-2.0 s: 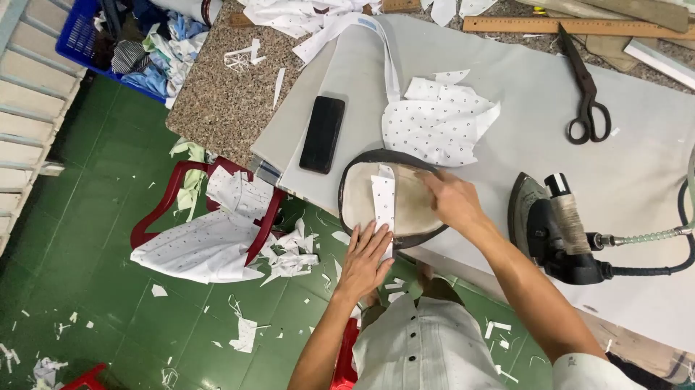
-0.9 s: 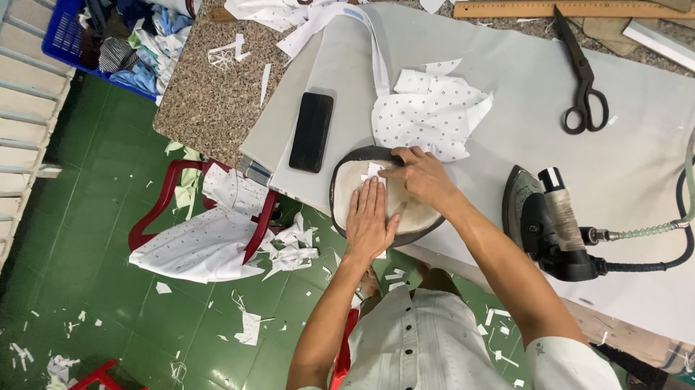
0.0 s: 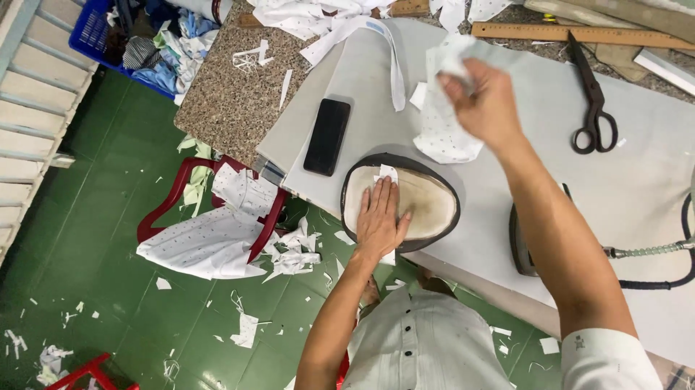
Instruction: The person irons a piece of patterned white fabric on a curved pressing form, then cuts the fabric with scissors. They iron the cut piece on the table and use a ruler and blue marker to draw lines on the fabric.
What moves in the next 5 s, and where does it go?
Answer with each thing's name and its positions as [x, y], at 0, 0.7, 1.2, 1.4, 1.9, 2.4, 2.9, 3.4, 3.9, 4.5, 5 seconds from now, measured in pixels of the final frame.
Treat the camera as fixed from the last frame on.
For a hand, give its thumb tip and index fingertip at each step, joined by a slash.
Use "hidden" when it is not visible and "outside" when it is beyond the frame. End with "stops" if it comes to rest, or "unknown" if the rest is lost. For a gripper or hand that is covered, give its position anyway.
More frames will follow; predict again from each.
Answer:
white patterned fabric piece: [447, 108] [415, 194] [405, 211] [405, 208] [399, 227] stops
black phone-like rectangular block: [327, 136] [327, 136] [327, 136] [327, 136] [327, 136] [327, 136] [327, 136] [327, 136] [327, 136] [310, 185] [317, 290]
black steam iron: [538, 238] [538, 238] [538, 238] [538, 238] [538, 238] [539, 246] [400, 211] [390, 208] [386, 218] stops
left hand: [410, 212]/[395, 185] [391, 237]/[392, 188] [385, 234]/[387, 189] [386, 226]/[385, 187] [377, 215]/[387, 185] [385, 216]/[382, 181] [370, 239]/[354, 190] [375, 244]/[350, 195] [342, 172]/[332, 144] [322, 204]/[301, 183] [311, 298]/[329, 274]
right hand: [439, 80]/[444, 84] [391, 274]/[397, 233] [384, 277]/[387, 260] [409, 262]/[410, 247] [551, 277]/[589, 250] [526, 228]/[531, 225] [393, 198]/[417, 193] [382, 174]/[402, 176] [377, 192]/[398, 196] [377, 180]/[399, 185] [378, 180]/[400, 183]

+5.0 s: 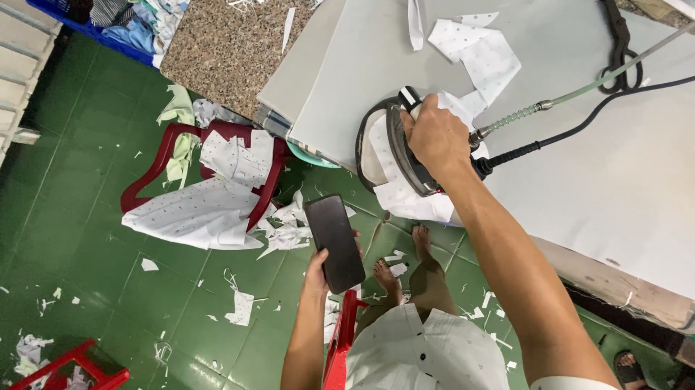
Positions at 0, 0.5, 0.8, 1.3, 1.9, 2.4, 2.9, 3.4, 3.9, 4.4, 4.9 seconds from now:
black phone-like rectangular block: [335, 244] [347, 247] [353, 248] [354, 246] [391, 203] [408, 186] [410, 189] [416, 191] [414, 190] [402, 134] [399, 124]
black steam iron: [426, 145] [427, 147] [428, 146] [427, 146] [422, 132] [415, 112] [415, 112] [423, 108] [438, 112] [524, 158] [614, 182]
left hand: [327, 253]/[344, 228] [351, 245]/[356, 232] [350, 252]/[360, 231] [357, 243]/[361, 227] [400, 227]/[391, 193] [418, 206]/[406, 178] [421, 207]/[406, 177] [424, 211]/[414, 180] [426, 208]/[412, 181] [422, 129]/[397, 109] [419, 118]/[393, 97]
right hand: [404, 116]/[427, 121] [403, 115]/[428, 120] [404, 116]/[427, 120] [405, 116]/[428, 115] [393, 114]/[416, 115] [381, 100]/[406, 94] [378, 97]/[404, 94] [388, 96]/[412, 91] [404, 100]/[427, 93] [503, 133]/[527, 134] [611, 169]/[654, 150]

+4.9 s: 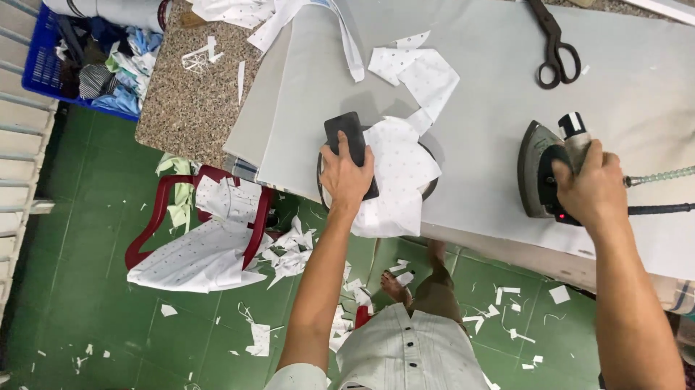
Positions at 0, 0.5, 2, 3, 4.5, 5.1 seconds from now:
oval pressing form with dark rim: [377, 171] [377, 171] [377, 171] [377, 171] [360, 200] [241, 97]
white patterned fabric piece: [396, 175] [396, 175] [392, 171] [390, 87] [419, 135] [498, 176]
black phone-like rectangular block: [351, 155] [350, 155] [301, 95] [305, 105] stops
black steam iron: [565, 177] [638, 165] stops
left hand: [367, 148]/[339, 132] [365, 149]/[340, 135] [332, 87]/[316, 73] [275, 32]/[273, 20] [316, 210]/[300, 214] [257, 129]/[224, 153]
right hand: [558, 165]/[595, 141] [393, 263]/[393, 240] [440, 207]/[442, 194] [332, 55]/[347, 12] [453, 170]/[447, 173] [461, 178]/[485, 158]

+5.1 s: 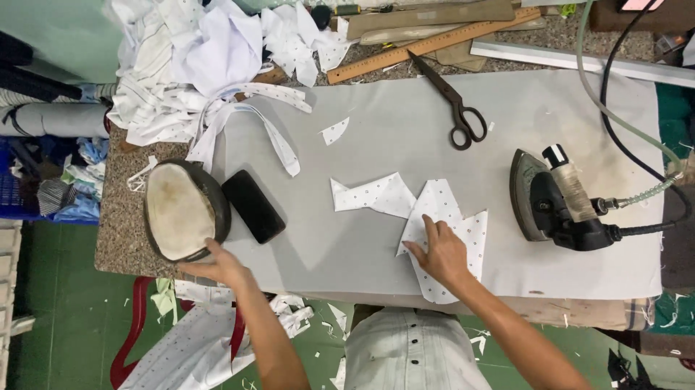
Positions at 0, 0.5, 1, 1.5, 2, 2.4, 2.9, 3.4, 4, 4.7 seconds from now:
white patterned fabric piece: [440, 233] [426, 230] [390, 201] [390, 201] [394, 230] [383, 218] [389, 214] stops
large dark tailor's scissors: [454, 103] [454, 103] [452, 100] [458, 185] [426, 217] [420, 202] [449, 295] [407, 283] [376, 261] [384, 226]
left hand: [207, 238]/[181, 266] [331, 209]/[329, 203] [316, 262]/[302, 246] [402, 261]/[385, 235] [352, 239]/[326, 232] [346, 222]/[316, 210] [356, 260]/[334, 246] stops
right hand: [407, 243]/[424, 218] [462, 206]/[463, 200] [467, 139]/[462, 113] [467, 222]/[474, 203] [454, 242]/[443, 208] [434, 233]/[439, 197] [483, 323]/[481, 322] [435, 311]/[437, 316] [399, 282]/[406, 292] [401, 262]/[406, 240]

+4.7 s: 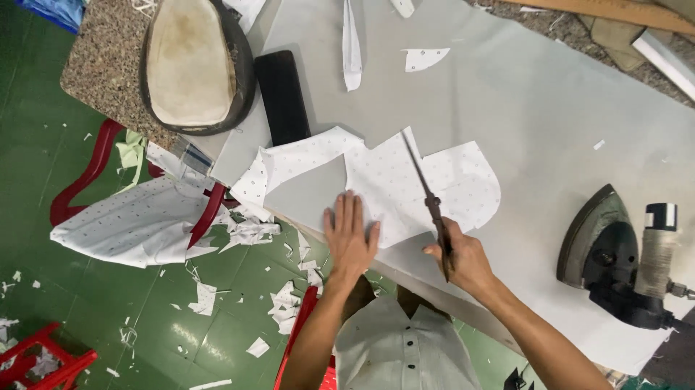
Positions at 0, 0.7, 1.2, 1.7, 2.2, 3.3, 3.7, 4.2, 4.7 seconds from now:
white patterned fabric piece: [434, 186] [434, 186] [434, 186] [408, 197] [404, 217] [390, 194] stops
black steam iron: [617, 258] [617, 258] [617, 258] [617, 258] [617, 258] [551, 275] [546, 258] [484, 248] [386, 185]
large dark tailor's scissors: [432, 204] [548, 133] stops
long white patterned fabric offcut: [304, 157] [304, 153] outside outside outside hidden hidden hidden hidden
left hand: [379, 221]/[360, 197] [258, 107]/[267, 100] [446, 151]/[463, 121] [382, 197]/[362, 159] [367, 193]/[370, 172] [425, 227]/[414, 187] [420, 238]/[407, 201] [392, 269]/[376, 234] [413, 276]/[398, 243]
right hand: [425, 247]/[438, 226] [496, 185]/[509, 168] [530, 232]/[533, 222] [441, 183]/[454, 160] [463, 233]/[468, 210] [545, 269]/[563, 247] [564, 304]/[579, 265] [467, 245]/[485, 211] [352, 191]/[368, 174]

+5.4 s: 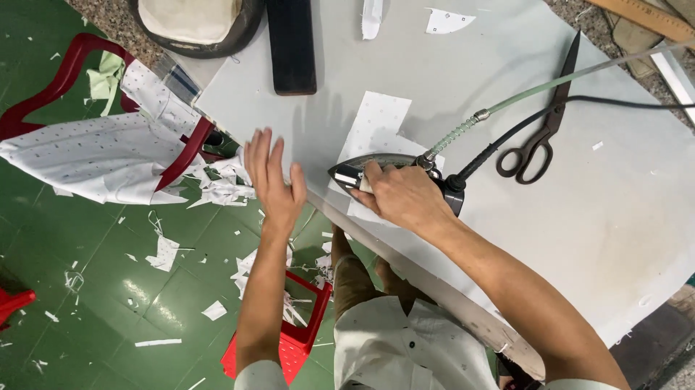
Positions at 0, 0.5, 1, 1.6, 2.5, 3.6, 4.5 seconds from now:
black phone-like rectangular block: [291, 43] [295, 30] [337, 118] [398, 231] [330, 154] [290, 133] [429, 143]
black steam iron: [396, 186] [396, 189] [391, 210] [515, 286] [416, 198] [387, 205] [560, 229]
left hand: [297, 163]/[283, 138] [320, 68]/[297, 27] [340, 147]/[338, 107] [389, 251]/[415, 233] [343, 166]/[331, 139] [310, 153]/[291, 121] [429, 164]/[438, 132]
right hand: [359, 193]/[376, 178] [354, 195]/[376, 182] [352, 223]/[372, 214] [494, 288]/[525, 289] [395, 184]/[417, 175] [344, 213]/[361, 196] [556, 218]/[596, 211]

